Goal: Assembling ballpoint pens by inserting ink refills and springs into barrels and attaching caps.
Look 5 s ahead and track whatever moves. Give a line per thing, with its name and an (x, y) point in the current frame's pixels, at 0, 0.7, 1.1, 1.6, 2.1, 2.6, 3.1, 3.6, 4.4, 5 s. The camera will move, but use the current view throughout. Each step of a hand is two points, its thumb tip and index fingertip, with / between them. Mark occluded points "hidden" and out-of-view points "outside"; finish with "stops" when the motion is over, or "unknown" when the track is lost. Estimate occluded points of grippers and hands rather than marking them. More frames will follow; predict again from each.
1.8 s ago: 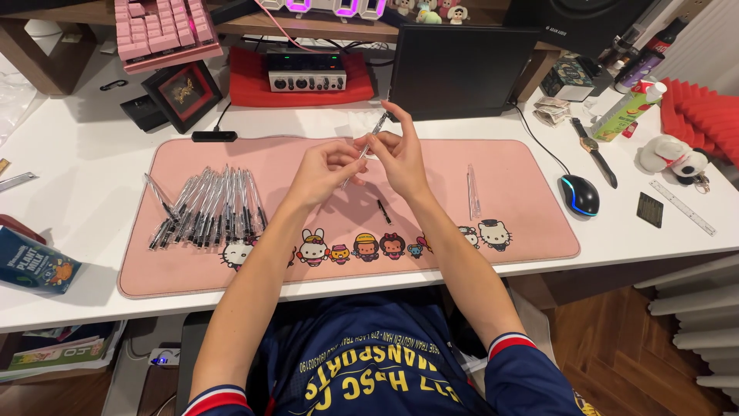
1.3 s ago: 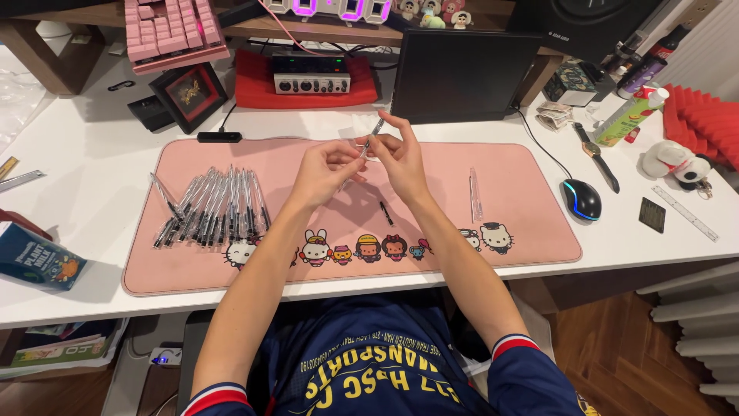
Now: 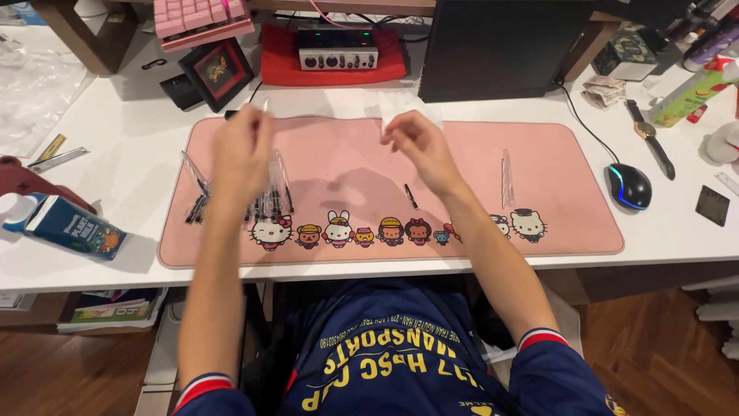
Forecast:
clear pen barrel: (509, 179) (506, 186) (512, 192) (407, 98) (347, 95) (384, 93) (395, 106) (394, 120) (372, 82) (367, 99)
white tissue: (404, 110) (404, 110) (404, 110) (404, 110) (392, 117) (376, 109) (379, 105) (408, 98) (401, 104) (371, 135)
left hand: (271, 118)/(271, 126) (244, 163)/(232, 167) (262, 151)/(241, 157) (397, 141)/(405, 139) (354, 118)/(358, 121) (378, 131)/(385, 126) (381, 130)/(386, 134) (384, 138)/(388, 144) (373, 127)/(373, 120) (341, 99)/(354, 102)
right hand: (392, 134)/(387, 127) (503, 173)/(517, 179) (517, 175)/(522, 182) (408, 107)/(405, 107) (404, 116)/(409, 115) (384, 118)/(381, 105) (390, 116)/(383, 112) (419, 93)/(412, 89) (410, 108)/(411, 97) (382, 137)/(375, 135)

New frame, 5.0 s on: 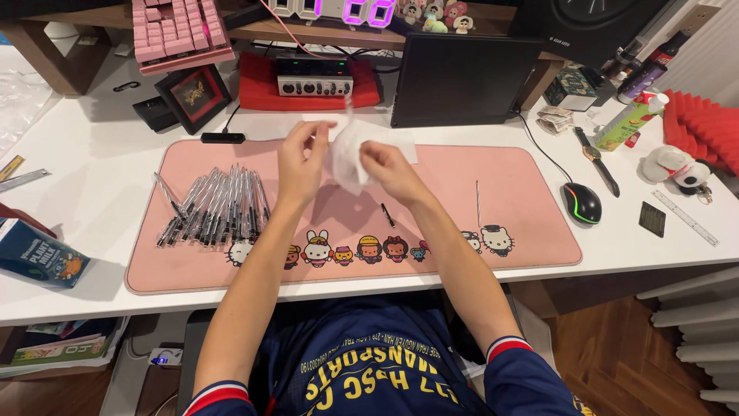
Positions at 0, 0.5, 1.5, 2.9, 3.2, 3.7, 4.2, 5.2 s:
clear pen barrel: (348, 121) (321, 134) (317, 125) (320, 133) (332, 138) (342, 143) (333, 136) (354, 145)
white tissue: (351, 155) (344, 179) (344, 173) (388, 149) stops
small metal spring: (430, 213) (430, 213) (430, 213) (430, 213) (430, 213) (427, 210) (381, 139) (389, 139)
left hand: (322, 122)/(334, 124) (308, 118)/(316, 117) (320, 121)/(322, 116) (318, 137)/(321, 129) (331, 141)/(335, 136) (344, 148)/(346, 142) (332, 135)/(330, 131) (356, 147)/(353, 143)
right hand: (360, 157)/(353, 156) (346, 173)/(338, 179) (349, 163)/(340, 169) (499, 158)/(501, 156) (493, 199)/(494, 194) (432, 213)/(434, 211) (388, 143)/(388, 140) (397, 138)/(393, 134)

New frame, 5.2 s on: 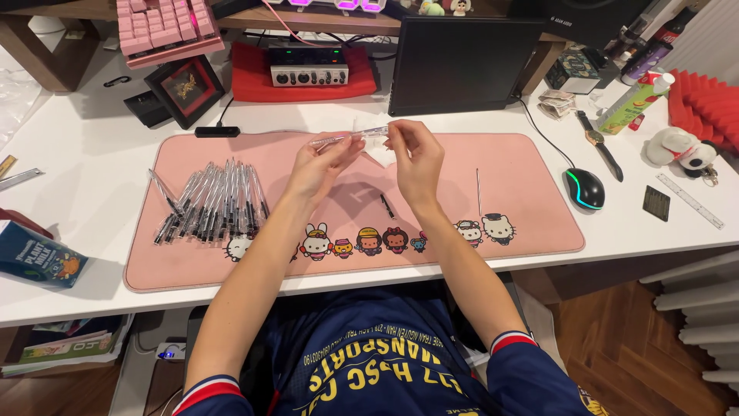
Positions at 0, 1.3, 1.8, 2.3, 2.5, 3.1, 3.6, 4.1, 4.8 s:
clear pen barrel: (349, 136) (373, 151) (349, 142) (332, 158) (327, 168) (326, 176) stops
thin ink refill: (479, 193) (479, 193) (479, 193) (479, 193) (479, 193) (479, 193) (467, 165) (454, 137) (368, 127)
white tissue: (378, 144) (378, 144) (378, 144) (378, 137) (380, 137) (483, 94) (547, 105) (505, 98) (361, 111)
left hand: (351, 138)/(348, 134) (364, 165)/(373, 161) (352, 154)/(353, 148) (323, 169)/(322, 165) (325, 178)/(320, 167) (387, 178)/(386, 169) (462, 214)/(467, 215) (450, 156)/(439, 157) (366, 138)/(363, 142)
right hand: (393, 127)/(389, 124) (386, 137)/(388, 120) (397, 148)/(400, 135) (387, 148)/(394, 143) (388, 145)/(394, 140) (481, 106)/(488, 106) (538, 120)/(534, 118) (493, 115)/(495, 110) (375, 126)/(368, 125)

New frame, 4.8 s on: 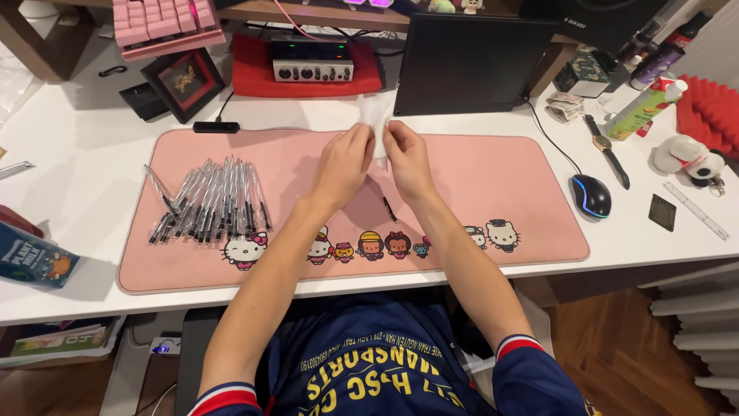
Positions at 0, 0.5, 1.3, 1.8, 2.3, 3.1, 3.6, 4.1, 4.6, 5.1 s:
clear pen barrel: (330, 177) (330, 177) (330, 177) (330, 177) (330, 177) (330, 177) (330, 177) (330, 177) (330, 177) (332, 161)
thin ink refill: (376, 129) (378, 121) (381, 107) (353, 133) (351, 135) (320, 111) (347, 127) (359, 135) (396, 112) (424, 110)
white tissue: (374, 119) (391, 116) (390, 125) (365, 150) (359, 156) (394, 133) (427, 160) (434, 168) stops
left hand: (373, 140)/(370, 144) (378, 149)/(377, 151) (369, 138)/(367, 148) (347, 117)/(352, 118) (348, 119)/(344, 117) (306, 99)/(310, 101) (333, 111)/(335, 107) (355, 124)/(354, 122) (348, 140)/(335, 142) (331, 165)/(321, 163)
right hand: (382, 128)/(375, 126) (398, 118)/(392, 123) (395, 128)/(389, 125) (371, 145)/(369, 154) (368, 150)/(364, 162) (407, 127)/(404, 134) (412, 128)/(413, 124) (382, 158)/(378, 155) (419, 131)/(409, 124) (439, 116)/(434, 104)

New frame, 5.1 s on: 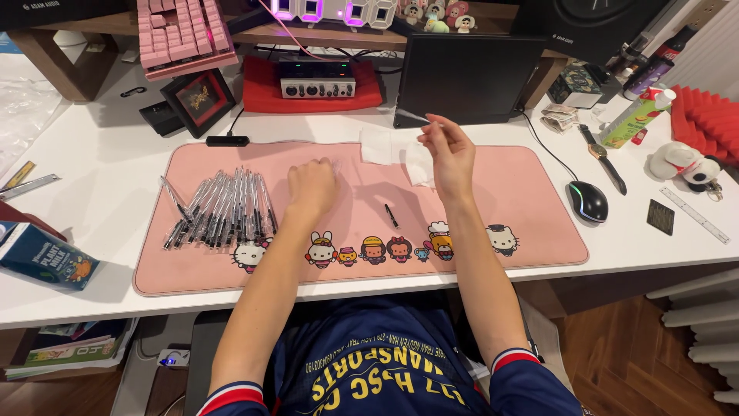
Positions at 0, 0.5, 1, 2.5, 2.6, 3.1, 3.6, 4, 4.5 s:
clear pen barrel: (335, 171) (362, 161) (368, 176) (341, 144) (340, 143) (350, 150) (358, 149) stops
thin ink refill: (420, 120) (427, 139) (419, 140) hidden hidden hidden hidden hidden hidden
black pen clicker cap: (390, 215) (390, 215) (390, 215) (391, 215) (390, 212) (396, 133) stops
left hand: (335, 176)/(324, 173) (358, 170)/(360, 169) (367, 181)/(371, 177) (346, 140)/(343, 136) (346, 138)/(345, 136) (355, 144)/(358, 143) (356, 155)/(359, 148) (360, 158)/(365, 151) (360, 154)/(366, 151)
right hand: (435, 126)/(430, 115) (454, 120)/(451, 110) (457, 119)/(455, 112) (386, 228)/(404, 212) (392, 223)/(404, 214) (412, 141)/(409, 130) (411, 123)/(407, 119) stops

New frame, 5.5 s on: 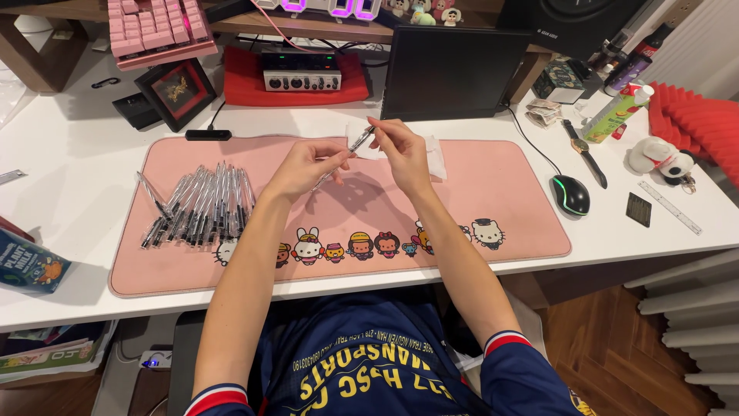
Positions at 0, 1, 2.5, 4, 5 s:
clear pen barrel: (343, 158) (346, 167) (358, 157) (344, 132) (362, 135)
black pen clicker cap: (365, 135) (366, 142) (373, 129) (374, 133) (333, 133)
left hand: (347, 156)/(353, 155) (356, 156)/(359, 158) (367, 161)/(366, 149) (345, 137)/(344, 126) (318, 117)/(339, 126)
right hand: (377, 131)/(370, 119) (377, 130)/(371, 120) (360, 141)/(379, 112) (379, 130)/(387, 129) (383, 127)/(382, 139)

